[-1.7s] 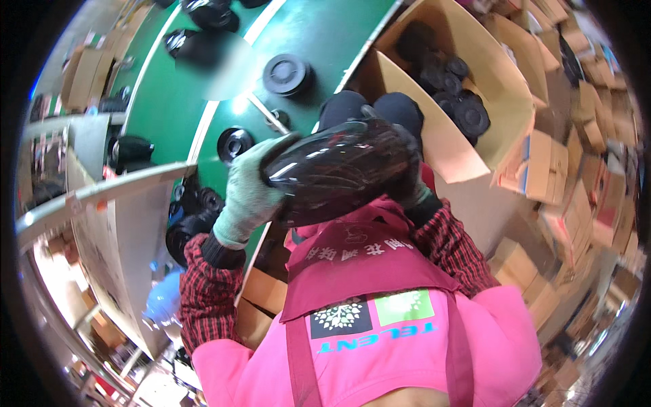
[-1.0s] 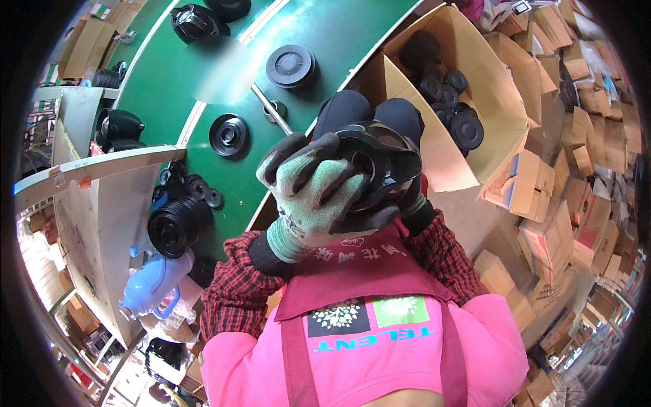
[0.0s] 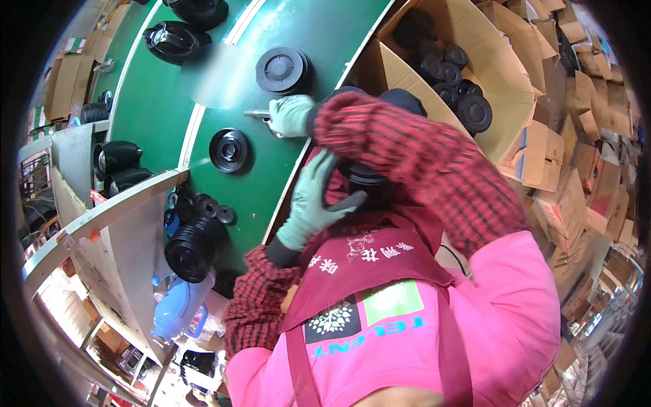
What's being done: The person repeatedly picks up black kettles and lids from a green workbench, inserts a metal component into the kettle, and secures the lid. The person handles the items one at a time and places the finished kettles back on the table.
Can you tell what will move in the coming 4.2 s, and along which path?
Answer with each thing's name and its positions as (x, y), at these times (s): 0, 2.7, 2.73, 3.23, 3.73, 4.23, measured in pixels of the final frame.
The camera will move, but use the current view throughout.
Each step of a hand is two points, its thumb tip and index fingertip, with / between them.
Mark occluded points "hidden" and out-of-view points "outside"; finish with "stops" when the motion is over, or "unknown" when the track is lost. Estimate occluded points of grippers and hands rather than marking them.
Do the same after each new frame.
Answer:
glossy black kettle: (364, 175) (358, 194) (356, 193) (365, 200) (364, 185) (377, 171)
metal T-handle wrench: (271, 117) (336, 170) (340, 167) (364, 181) (375, 163) (336, 34)
left hand: (356, 194)/(335, 148) (328, 170)/(333, 149) (324, 172)/(337, 148) (330, 187)/(351, 162) (364, 149)/(387, 147) (375, 205)/(370, 153)
right hand: (275, 129)/(285, 113) (334, 143)/(346, 135) (346, 151)/(360, 145) (408, 144)/(405, 170) (391, 215)/(388, 195) (333, 36)/(343, 19)

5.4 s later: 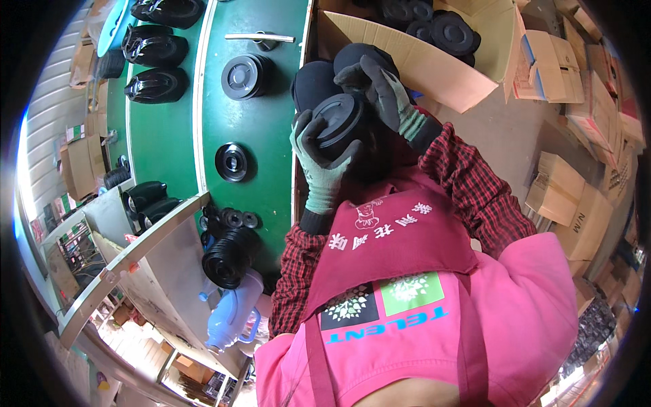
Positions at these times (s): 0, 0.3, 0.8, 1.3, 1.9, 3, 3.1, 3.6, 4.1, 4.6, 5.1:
glossy black kettle: (351, 137) (331, 132) (293, 144) (294, 134) (179, 126) (155, 115) stops
glossy black kettle: (160, 211) (160, 211) (160, 211) (160, 211) (160, 211) (205, 165) (237, 173) (292, 160) (298, 172) (273, 177) (266, 174)
round black screw lid: (242, 76) (242, 76) (242, 76) (242, 76) (242, 76) (242, 76) (242, 76) (242, 76) (242, 76) (241, 78) (245, 130)
left hand: (359, 144)/(319, 121) (331, 137)/(289, 126) (232, 146)/(172, 145) (229, 147)/(171, 137) (158, 165)/(162, 161) (216, 206)/(202, 192) (219, 226)/(193, 212) (285, 221)/(278, 201) (290, 215)/(273, 197) (283, 198)/(275, 180) (285, 194)/(271, 174)
right hand: (367, 62)/(342, 76) (342, 85)/(328, 75) (340, 165)/(318, 141) (339, 153)/(323, 135) (191, 124)/(194, 118) (241, 164)/(204, 175) (273, 167)/(243, 165) (319, 152)/(301, 114) (302, 141)/(281, 123) (236, 101)/(216, 62) (275, 172)/(206, 115)

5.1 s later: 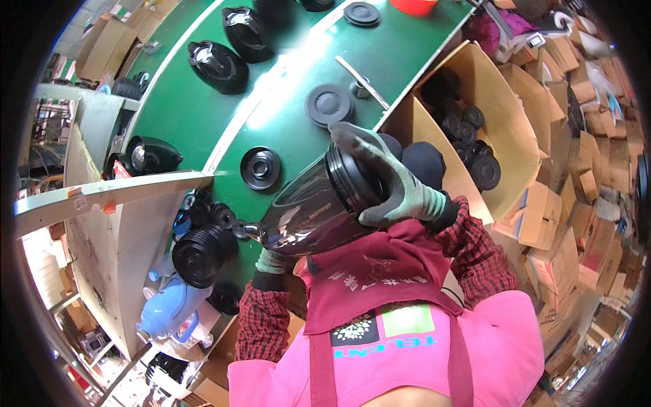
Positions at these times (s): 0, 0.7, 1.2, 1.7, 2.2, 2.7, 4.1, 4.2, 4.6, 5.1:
glossy black kettle: (313, 209) (342, 200) (354, 203) (360, 211) (402, 228) (415, 221) (440, 222) (439, 234) (429, 243) (425, 228)
round black screw lid: (356, 175) (405, 183) (424, 189) (432, 203) (437, 207) (441, 187) hidden hidden hidden hidden
left hand: (308, 231)/(302, 206) (294, 229)/(295, 212) (296, 214)/(299, 190) (303, 215)/(302, 185) (369, 174)/(362, 154) (371, 172)/(363, 146) (428, 266)/(442, 226) (431, 271)/(441, 243) (428, 281)/(431, 259) (405, 264)/(407, 236)
right hand: (359, 226)/(339, 138) (401, 228)/(398, 149) (423, 224)/(412, 157) (409, 250)/(415, 174) (433, 185)/(419, 147) (441, 181)/(432, 143) (442, 196)/(419, 178) (442, 185)/(417, 172) (433, 194)/(405, 188) (453, 200)/(429, 189)

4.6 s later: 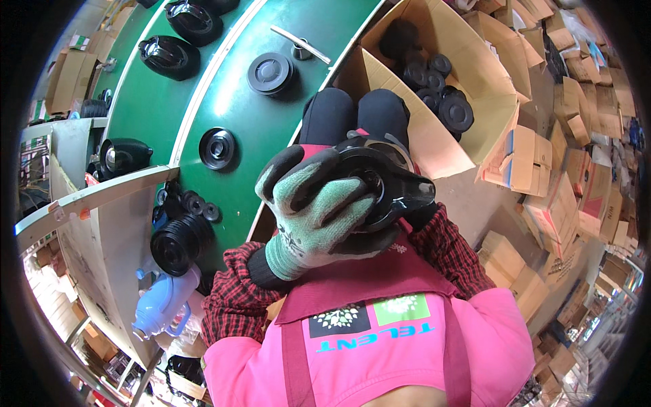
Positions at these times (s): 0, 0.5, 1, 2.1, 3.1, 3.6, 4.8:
glossy black kettle: (376, 185) (373, 170) (370, 169) (355, 165) (344, 173) (346, 174) (355, 163)
metal T-handle wrench: (301, 47) (301, 47) (297, 47) (350, 129) (311, 146) (332, 143) (338, 40)
round black screw lid: hidden hidden (374, 149) (352, 153) (333, 152) (335, 163) (353, 147)
left hand: (380, 229)/(369, 199) (360, 214)/(351, 181) (347, 189)/(333, 137) (336, 127)/(336, 118) (325, 132)/(333, 135) (318, 153)/(331, 122) (341, 188)/(344, 142)
right hand: (390, 138)/(356, 137) (411, 140)/(383, 133) (318, 58)/(335, 36) (365, 132)/(347, 104) (297, 109)/(297, 105) (336, 121)/(345, 113) (341, 57)/(352, 33)

